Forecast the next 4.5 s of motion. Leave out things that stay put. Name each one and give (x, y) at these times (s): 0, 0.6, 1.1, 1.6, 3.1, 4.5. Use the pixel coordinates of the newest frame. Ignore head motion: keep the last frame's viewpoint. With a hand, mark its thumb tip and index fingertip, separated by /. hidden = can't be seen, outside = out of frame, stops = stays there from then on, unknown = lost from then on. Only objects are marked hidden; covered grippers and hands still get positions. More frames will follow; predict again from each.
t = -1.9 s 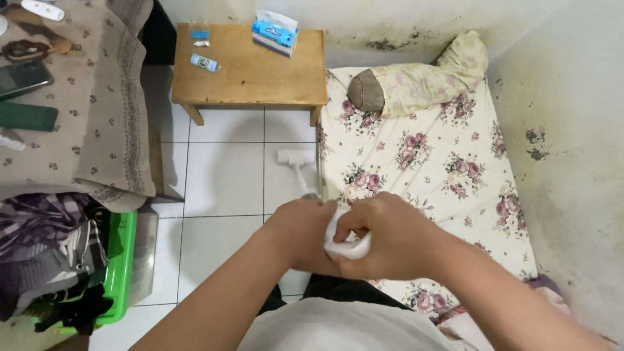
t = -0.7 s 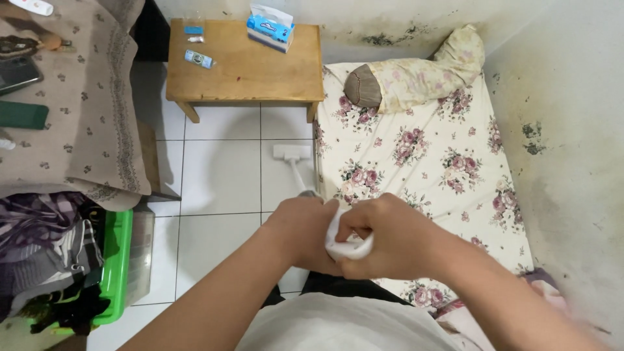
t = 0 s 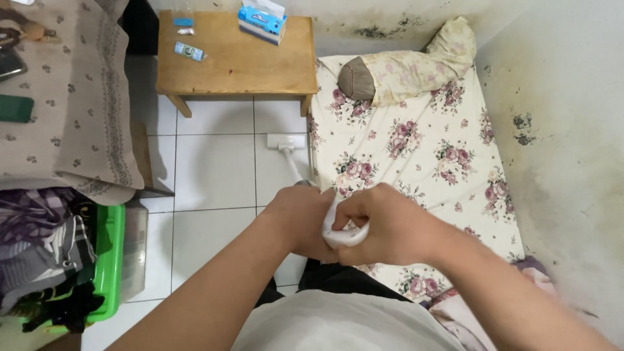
white stick vacuum cleaner: (302, 183) (303, 186) (305, 179) (305, 188) (292, 195) (278, 221)
left hand: (330, 261)/(322, 207) (334, 268)/(321, 214) (338, 263)/(323, 211) (332, 267)/(321, 216) (341, 284)/(326, 231) (309, 308)/(305, 239)
right hand: (345, 255)/(342, 231) (347, 262)/(341, 239) (345, 252)/(349, 231) (344, 265)/(339, 241) (348, 275)/(347, 249) (320, 316)/(315, 291)

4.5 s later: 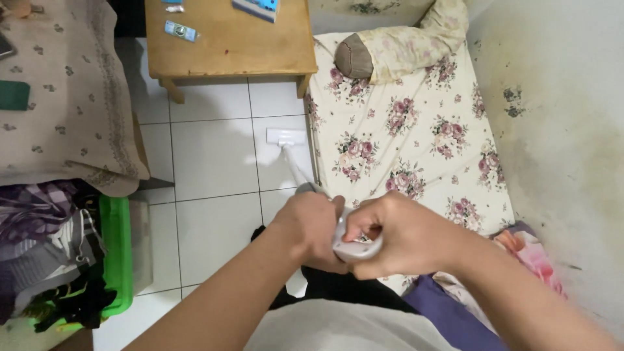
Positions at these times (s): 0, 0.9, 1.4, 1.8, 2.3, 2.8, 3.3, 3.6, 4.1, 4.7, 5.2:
white stick vacuum cleaner: (305, 189) (305, 217) (312, 230) (322, 228) (302, 247) (282, 254) (247, 237) (229, 200) (203, 176) (177, 176) (152, 188)
left hand: (340, 271)/(327, 209) (354, 313)/(329, 246) (352, 323)/(334, 259) (351, 310)/(337, 249) (342, 325)/(328, 266) (330, 339)/(312, 271) (293, 329)/(277, 267) (266, 283)/(259, 225) (240, 255)/(234, 203) (211, 258)/(212, 200) (191, 276)/(194, 215)
right hand: (361, 271)/(351, 251) (373, 308)/(366, 274) (369, 324)/(361, 290) (378, 317)/(372, 292) (368, 338)/(363, 308) outside/(353, 317) (306, 335)/(303, 302) (270, 285)/(276, 268) (239, 257)/(247, 236) (198, 260)/(215, 240) (167, 282)/(185, 256)

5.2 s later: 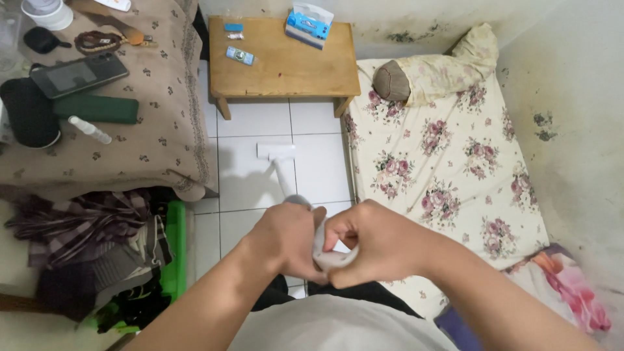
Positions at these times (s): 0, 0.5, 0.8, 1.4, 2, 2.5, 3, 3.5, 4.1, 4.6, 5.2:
white stick vacuum cleaner: (294, 200) (284, 217) (298, 221) (323, 273) (344, 342) outside outside outside outside outside outside
left hand: (322, 280)/(312, 225) (317, 297)/(316, 222) (323, 294)/(322, 216) (346, 343)/(347, 272) outside/(366, 332) outside outside outside outside outside outside
right hand: (337, 280)/(338, 259) (334, 292)/(333, 273) (344, 297)/(344, 275) outside/(378, 334) outside outside outside outside outside outside outside

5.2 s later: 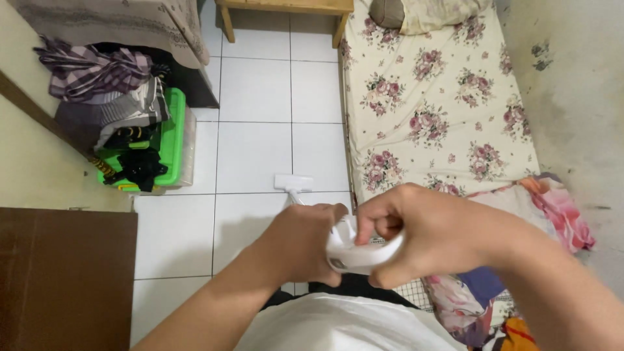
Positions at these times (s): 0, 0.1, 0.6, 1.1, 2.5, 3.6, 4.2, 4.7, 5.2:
white stick vacuum cleaner: (298, 204) (307, 203) (350, 184) (366, 177) (362, 167) (371, 171) (383, 167) (391, 158) (385, 144)
left hand: (333, 281)/(340, 232) (348, 281)/(353, 229) (373, 258)/(381, 208) (373, 244)/(385, 192) (368, 235)/(380, 183) (396, 241)/(381, 203) (412, 235)/(404, 203) (420, 228)/(406, 159) (413, 214)/(402, 159)
right hand: (375, 283)/(364, 252) (402, 285)/(387, 255) (432, 259)/(421, 236) (428, 246)/(420, 224) (423, 236)/(412, 212) (429, 241)/(416, 224) (427, 215)/(439, 207) (435, 200)/(443, 188) (418, 177)/(425, 165)

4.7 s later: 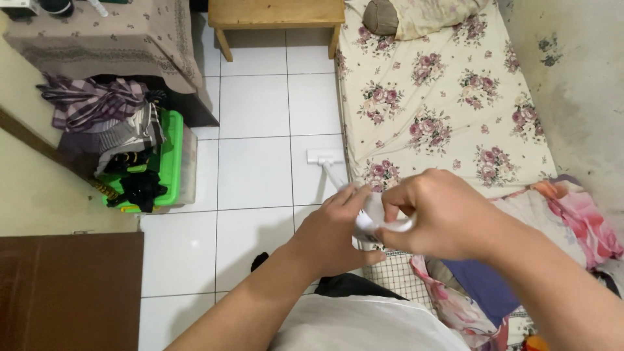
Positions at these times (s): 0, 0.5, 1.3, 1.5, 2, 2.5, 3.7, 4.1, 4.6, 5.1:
white stick vacuum cleaner: (345, 188) (343, 173) (352, 189) (351, 201) (356, 203) (356, 203) (325, 202) (313, 224) (284, 226) (275, 217)
left hand: (380, 261)/(368, 186) (376, 244)/(366, 185) (379, 264)/(370, 191) (387, 284)/(387, 209) (382, 288)/(386, 233) (363, 280)/(372, 238) (348, 283)/(356, 240) (351, 298)/(364, 236) (330, 290)/(341, 247) (315, 278)/(327, 232)
right hand: (383, 237)/(394, 223) (373, 209)/(382, 195) (379, 236)/(399, 222) (400, 269)/(402, 251) (394, 279)/(405, 262) (388, 279)/(384, 258) (371, 281)/(377, 262) (367, 282)/(377, 269) (331, 280)/(349, 271) (317, 271)/(339, 265)

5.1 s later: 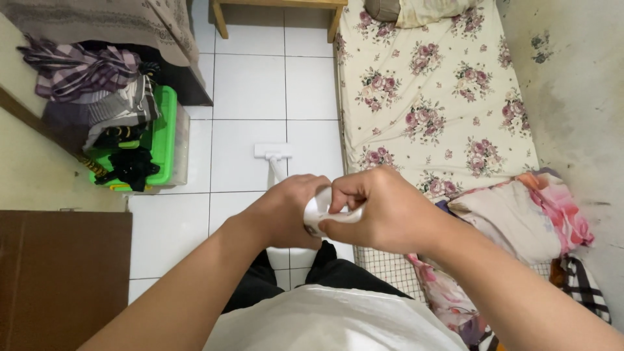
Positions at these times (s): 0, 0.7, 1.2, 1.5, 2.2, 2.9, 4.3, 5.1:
white stick vacuum cleaner: (283, 180) (272, 185) (273, 178) (259, 188) (230, 182) (195, 199) (196, 175) (199, 154)
left hand: (319, 244)/(332, 199) (309, 251)/(323, 209) (303, 239)/(319, 197) (298, 257)/(311, 209) (274, 251)/(287, 205) (234, 274)/(259, 213) (235, 250)/(257, 196) (244, 230)/(258, 182)
right hand: (327, 230)/(348, 225) (313, 238)/(337, 229) (310, 230)/(331, 225) (302, 240)/(320, 227) (273, 233)/(285, 224) (223, 257)/(242, 251) (228, 227)/(247, 216) (230, 198)/(250, 183)

